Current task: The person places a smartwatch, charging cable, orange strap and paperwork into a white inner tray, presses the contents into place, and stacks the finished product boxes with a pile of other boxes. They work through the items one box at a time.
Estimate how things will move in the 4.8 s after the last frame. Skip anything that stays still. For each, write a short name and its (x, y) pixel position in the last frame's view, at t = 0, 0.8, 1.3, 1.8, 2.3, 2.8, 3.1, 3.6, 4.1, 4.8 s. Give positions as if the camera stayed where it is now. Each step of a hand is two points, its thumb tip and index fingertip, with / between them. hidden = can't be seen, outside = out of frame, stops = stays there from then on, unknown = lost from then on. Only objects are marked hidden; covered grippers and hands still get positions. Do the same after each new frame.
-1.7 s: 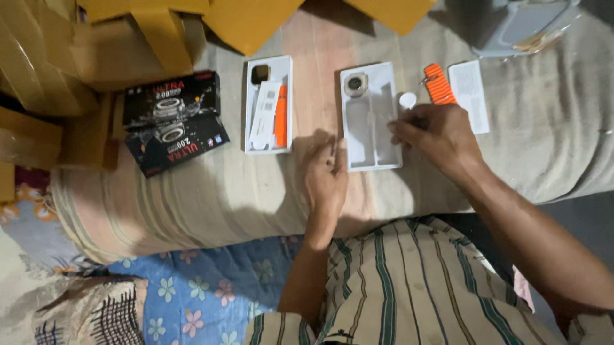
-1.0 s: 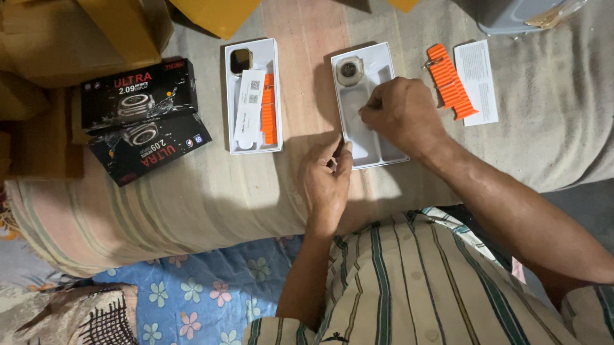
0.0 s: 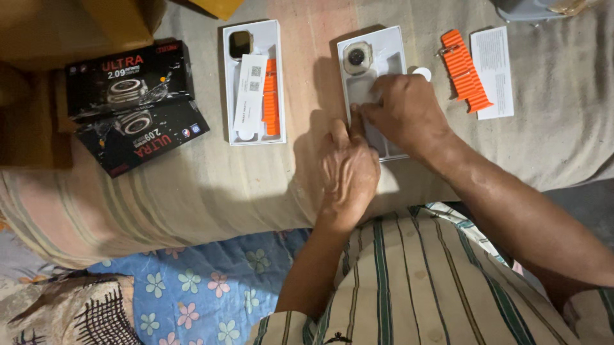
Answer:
left hand: (368, 148)/(351, 106) (366, 146)/(347, 108) (392, 157)/(353, 131) (401, 159)/(353, 126) (397, 154)/(348, 112) (392, 150)/(350, 107) (392, 129)/(359, 108) (387, 124)/(359, 116) (385, 114)/(357, 109) (358, 114)/(347, 107)
right hand: (363, 106)/(376, 93) (372, 102)/(376, 59) (368, 109)/(370, 66) (369, 110)/(371, 66) (368, 110)/(373, 65) (365, 104)/(369, 64) (354, 98)/(357, 57) (384, 98)/(387, 81) (381, 93)/(381, 84) (335, 93)/(315, 34)

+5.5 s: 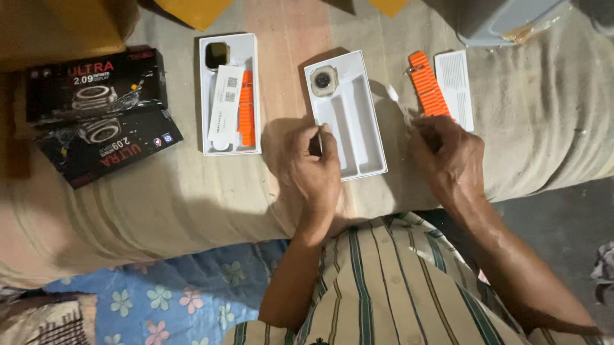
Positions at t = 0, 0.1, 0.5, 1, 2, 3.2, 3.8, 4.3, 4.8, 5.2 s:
white charging cable with round puck: (400, 105) (404, 107) (396, 109) (351, 122) (340, 123) (335, 131) stops
left hand: (325, 128)/(320, 129) (324, 129)/(320, 131) (328, 129)/(322, 128) (327, 131)/(323, 133) (324, 133)/(325, 137) (329, 145)/(326, 137) (333, 159)/(332, 137) (347, 150)/(329, 129) (348, 150)/(329, 133) (341, 153)/(328, 138)
right hand: (414, 138)/(419, 125) (414, 134)/(424, 123) (406, 139)/(407, 137) (356, 151)/(362, 147) (350, 151)/(359, 145) (342, 143)/(344, 131) (345, 140)/(346, 130) (347, 129)/(350, 117) (340, 119)/(345, 104) (335, 121)/(341, 105)

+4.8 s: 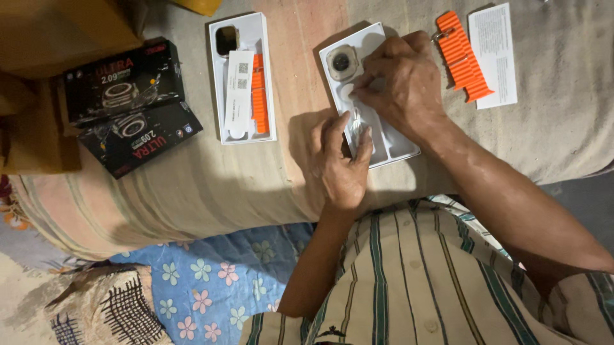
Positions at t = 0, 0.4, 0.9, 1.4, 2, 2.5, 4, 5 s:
left hand: (368, 131)/(347, 113) (360, 134)/(346, 119) (338, 129)/(338, 129) (341, 128)/(341, 130) (361, 121)/(358, 118) (362, 152)/(358, 130) (344, 167)/(343, 124) (367, 135)/(351, 108)
right hand: (360, 95)/(364, 79) (355, 98)/(361, 79) (368, 120)/(354, 92) (362, 137)/(349, 98) (367, 132)/(348, 96) (372, 142)/(348, 96) (357, 174)/(363, 118) (357, 179)/(366, 121)

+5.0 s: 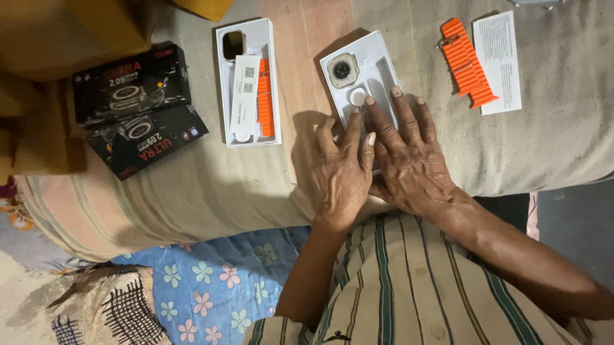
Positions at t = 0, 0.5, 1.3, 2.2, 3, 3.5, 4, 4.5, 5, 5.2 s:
left hand: (372, 139)/(356, 112) (365, 139)/(355, 114) (363, 143)/(351, 112) (306, 154)/(307, 127) (328, 158)/(336, 139) (321, 160)/(330, 139) (318, 159)/(329, 141) (311, 161)/(328, 139) (313, 168)/(331, 139) (316, 168)/(333, 141)
right hand: (362, 183)/(371, 126) (366, 188)/(370, 125) (357, 170)/(367, 114) (358, 206)/(359, 142) (349, 203)/(355, 132) (356, 216)/(361, 133) (342, 193)/(358, 105) (327, 168)/(343, 87) (329, 179)/(351, 111) (340, 187)/(357, 129)

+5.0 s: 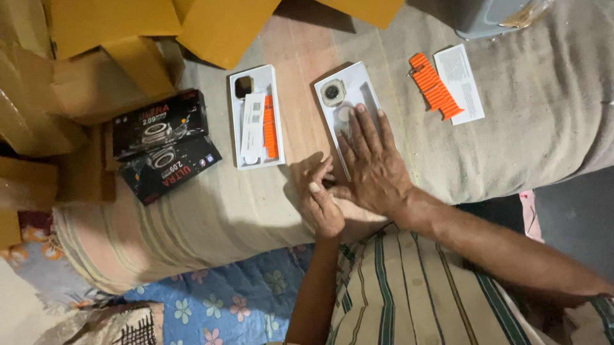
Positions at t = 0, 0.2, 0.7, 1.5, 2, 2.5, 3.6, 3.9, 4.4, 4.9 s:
white inner tray with silver smartwatch: (355, 125) (355, 123) (354, 126) (382, 127) (381, 132) (379, 133) (350, 131) (354, 132) (351, 127) (351, 127)
orange ribbed watch strap: (435, 86) (435, 86) (435, 86) (435, 86) (435, 86) (435, 86) (435, 86) (432, 82) (414, 84) (381, 172)
left hand: (313, 182)/(328, 158) (315, 182)/(330, 160) (318, 177)/(330, 161) (377, 140)/(352, 93) (385, 143)/(360, 95) (385, 141)/(363, 95) (340, 161)/(317, 133) (380, 171)/(327, 139) (368, 182)/(353, 162) (376, 181)/(380, 173)
right hand: (328, 193)/(343, 133) (338, 199)/(349, 147) (353, 207)/(356, 158) (347, 198)/(352, 127) (365, 201)/(372, 141) (368, 201)/(374, 145) (382, 194)/(387, 151) (439, 129)/(442, 103) (424, 109)/(437, 102) (400, 183)/(394, 179)

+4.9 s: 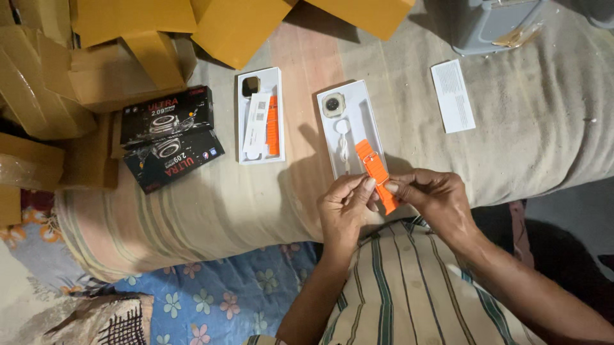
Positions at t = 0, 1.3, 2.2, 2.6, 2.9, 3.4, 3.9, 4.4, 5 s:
orange ribbed watch strap: (376, 175) (392, 121) (397, 106) stops
piece of clear tape: hidden hidden hidden hidden hidden (497, 31) (497, 40) (498, 50) (448, 105)
left hand: (370, 183)/(375, 177) (386, 190)/(376, 163) (394, 177)/(348, 131) (461, 117)/(454, 88) (487, 52)/(494, 38) (475, 53)/(491, 49) (491, 19)/(489, 37) (496, 41)/(483, 50) (440, 97)/(442, 89)
right hand: (393, 187)/(388, 183) (401, 127)/(403, 120) (453, 133)/(465, 107) outside outside (528, 15)/outside (510, 48)/(532, 35) (496, 61)/(517, 52) (486, 121)/(460, 112)

